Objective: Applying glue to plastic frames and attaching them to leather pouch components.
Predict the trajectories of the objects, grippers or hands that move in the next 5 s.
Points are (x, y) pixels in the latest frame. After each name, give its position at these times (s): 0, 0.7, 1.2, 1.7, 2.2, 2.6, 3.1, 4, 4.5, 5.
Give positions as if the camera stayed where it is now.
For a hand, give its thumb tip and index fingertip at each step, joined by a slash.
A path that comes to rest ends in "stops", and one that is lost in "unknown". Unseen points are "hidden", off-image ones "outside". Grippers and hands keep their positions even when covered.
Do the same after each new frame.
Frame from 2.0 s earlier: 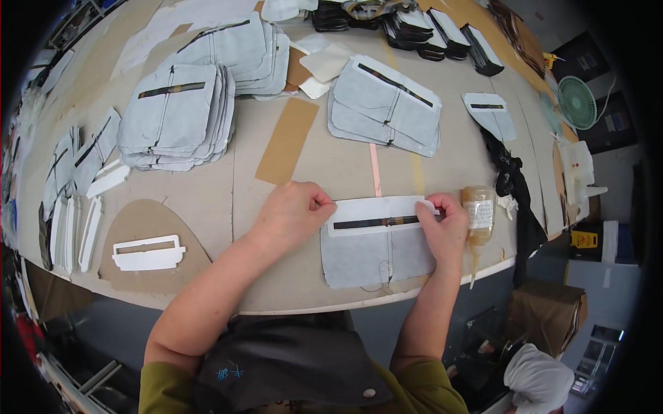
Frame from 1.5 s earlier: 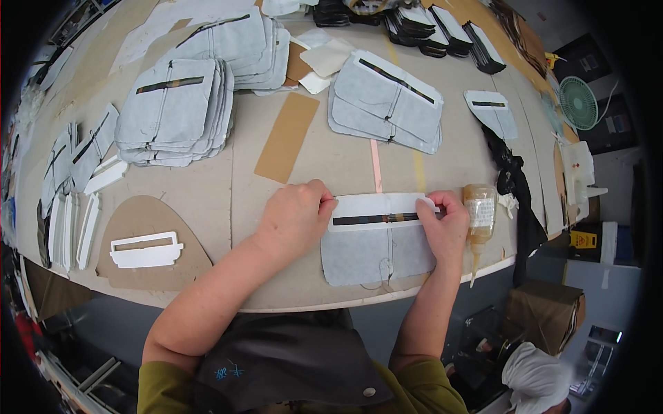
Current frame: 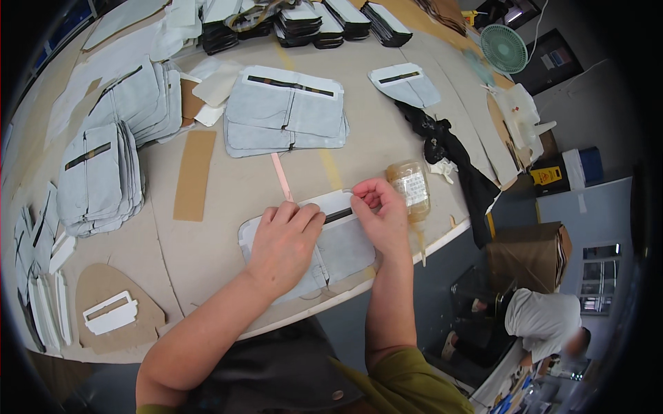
white slotted plastic frame: (323, 210) (329, 209) (331, 207) (330, 208) (325, 209) (295, 221) stops
left hand: (312, 235)/(320, 220) (310, 236)/(323, 215) (311, 236)/(323, 215) (310, 235)/(323, 215) (303, 236)/(316, 216) (308, 282)/(312, 249) (300, 287)/(299, 254) (299, 277)/(291, 242) (258, 273)/(256, 259) (262, 277)/(259, 262)
right hand: (352, 199)/(355, 190) (354, 202)/(355, 195) (359, 213)/(364, 187) (360, 214)/(357, 195) (357, 209)/(354, 199) (353, 215)/(350, 203) (353, 213)/(353, 202) (307, 211)/(310, 210) (310, 209)/(314, 209) (318, 211)/(313, 202)

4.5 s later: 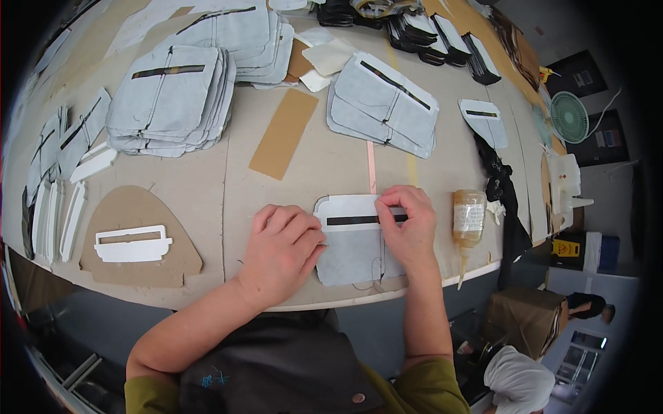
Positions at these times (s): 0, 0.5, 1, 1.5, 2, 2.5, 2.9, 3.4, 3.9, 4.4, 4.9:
left hand: (314, 249)/(321, 234) (317, 254)/(322, 239) (317, 253)/(321, 238) (318, 254)/(318, 240) (316, 252)/(325, 221) (317, 251)/(326, 206) (334, 243)/(345, 207) (373, 233)/(394, 211) (369, 224)/(387, 206) (363, 231)/(392, 212) (361, 236)/(390, 224)
right hand: (381, 205)/(386, 206) (391, 209)/(391, 199) (348, 228)/(341, 214) (348, 226)/(340, 213) (346, 228)/(341, 211) (360, 224)/(362, 208) (367, 223)/(367, 206) (408, 221)/(420, 200) stops

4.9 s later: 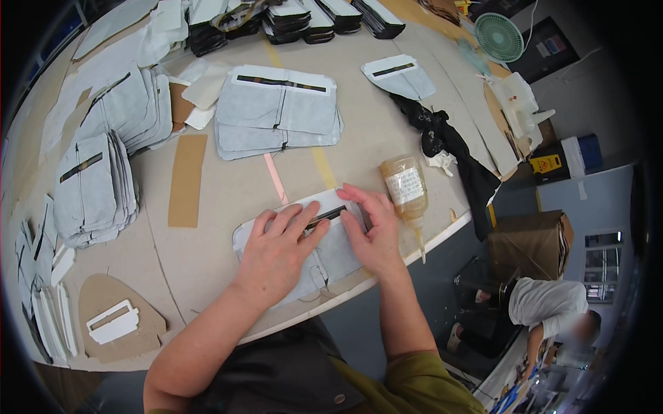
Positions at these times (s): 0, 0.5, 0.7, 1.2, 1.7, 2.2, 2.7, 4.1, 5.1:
gray leather pouch panel with slit: (313, 246) (313, 246) (313, 246) (313, 246) (313, 246) (313, 246) (317, 247) (273, 270) (284, 261)
white slotted plastic frame: (321, 207) (321, 207) (321, 207) (321, 207) (321, 207) (321, 207) (301, 214) (276, 245) (288, 235)
left hand: (299, 247)/(323, 224) (282, 264)/(301, 236) (283, 263)/(298, 232) (301, 274)/(299, 236) (300, 271)/(298, 233) (293, 272)/(285, 238) (298, 272)/(301, 248) (290, 305)/(293, 278) (309, 324)/(291, 265)
right hand: (346, 216)/(343, 189) (344, 219)/(344, 192) (350, 214)/(350, 193) (322, 228)/(316, 216) (320, 220)/(318, 211) (318, 218)/(317, 207) (315, 209)/(316, 195) (304, 235)/(305, 230) (331, 231)/(331, 214)

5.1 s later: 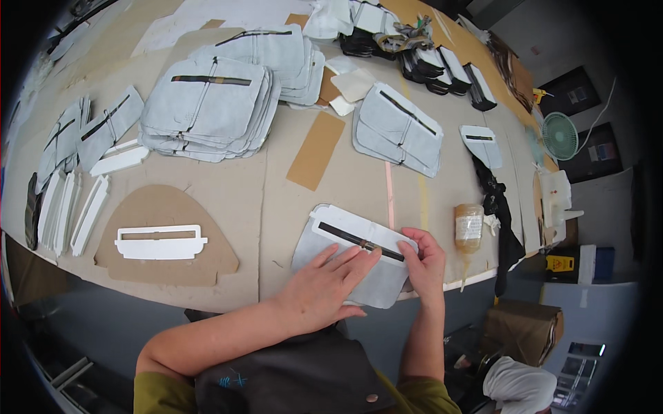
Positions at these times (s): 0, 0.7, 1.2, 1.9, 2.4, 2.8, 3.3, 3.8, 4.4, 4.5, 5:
gray leather pouch panel with slit: (354, 255) (399, 123) stops
white slotted plastic frame: (363, 236) (408, 112) stops
gray leather pouch panel with slit: (205, 97) (204, 100) (285, 170) (383, 236) (384, 238) (385, 239) (382, 235) stops
glue squeeze bottle: (468, 228) (468, 228) (468, 228) (468, 228) (468, 228) (468, 228) (468, 228) (468, 228) (485, 196) (490, 171) (108, 143)
left hand: (358, 313)/(369, 257) (233, 138)/(227, 126) (331, 191)/(331, 151) (351, 270)/(358, 231) (350, 276)/(357, 233) (346, 270)/(354, 230) (342, 269)/(347, 227) (336, 262)/(346, 225) (142, 273)/(141, 273) (139, 271)/(133, 266) (149, 268)/(139, 253)
right hand: (397, 245)/(400, 232) (439, 137)/(450, 124) (383, 196)/(378, 179) (420, 230)/(424, 212) (386, 243)/(386, 223) (391, 241)/(393, 220) (399, 238)/(407, 216) (438, 242)/(453, 220) (492, 203)/(479, 188) (502, 178)/(483, 151) (115, 146)/(135, 114)

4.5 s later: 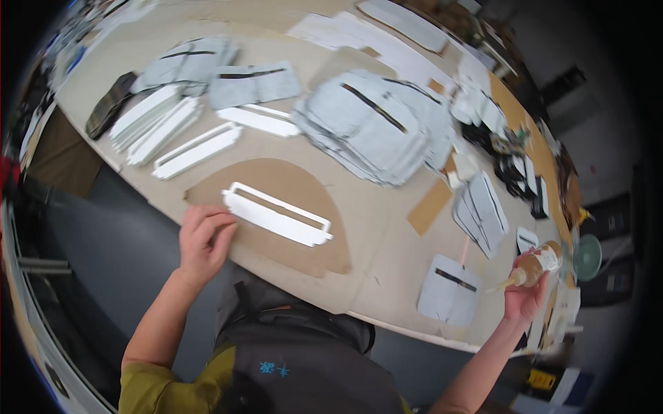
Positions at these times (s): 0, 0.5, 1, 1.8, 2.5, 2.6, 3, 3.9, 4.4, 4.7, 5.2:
glue squeeze bottle: (537, 264) (302, 100) (244, 111) (246, 109) (283, 131) (289, 134) (333, 151) (263, 109) (269, 109) (297, 120) (361, 145)
left hand: (231, 227)/(230, 220) (240, 228)/(240, 211) (240, 228)/(241, 210) (234, 229)/(238, 213) (229, 226)/(235, 212) (228, 225)/(234, 211) (223, 225)/(227, 212) (236, 228)/(238, 214) (234, 229)/(237, 214) (231, 227)/(235, 214) (227, 227)/(231, 213)
right hand: (541, 272)/(534, 248) (298, 107)/(314, 90) (233, 124)/(256, 104) (235, 124)/(254, 106) (274, 148)/(288, 125) (281, 153)/(294, 129) (325, 170)/(334, 144) (247, 134)/(273, 103) (253, 132)/(278, 101) (281, 143)/(305, 113) (343, 163)/(365, 136)

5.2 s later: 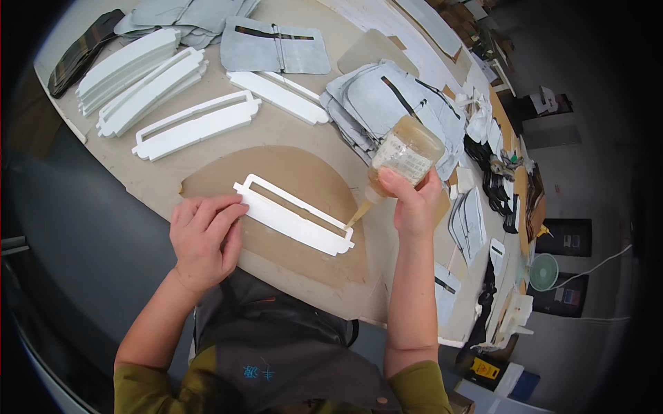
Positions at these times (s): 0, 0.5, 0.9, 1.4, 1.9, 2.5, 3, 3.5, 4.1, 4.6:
glue squeeze bottle: (405, 158) (414, 194) (346, 119) (292, 123) (319, 139) (407, 182) (485, 304) (481, 308) (476, 313) (476, 313)
left hand: (232, 224)/(242, 209) (228, 222)/(237, 207) (236, 223)/(245, 198) (237, 223)/(245, 194) (231, 221)/(243, 198) (223, 214)/(232, 198) (302, 260)/(309, 248) (298, 235)/(302, 230) (299, 234)/(305, 232) (309, 237)/(309, 235)
right hand: (383, 172)/(401, 144) (420, 194)/(410, 179) (337, 138)/(355, 102) (284, 151)/(308, 108) (303, 167)/(324, 123) (396, 197)/(400, 168) (480, 306)/(482, 299) (460, 296)/(470, 288) (302, 290)/(307, 262) (315, 293)/(325, 262)

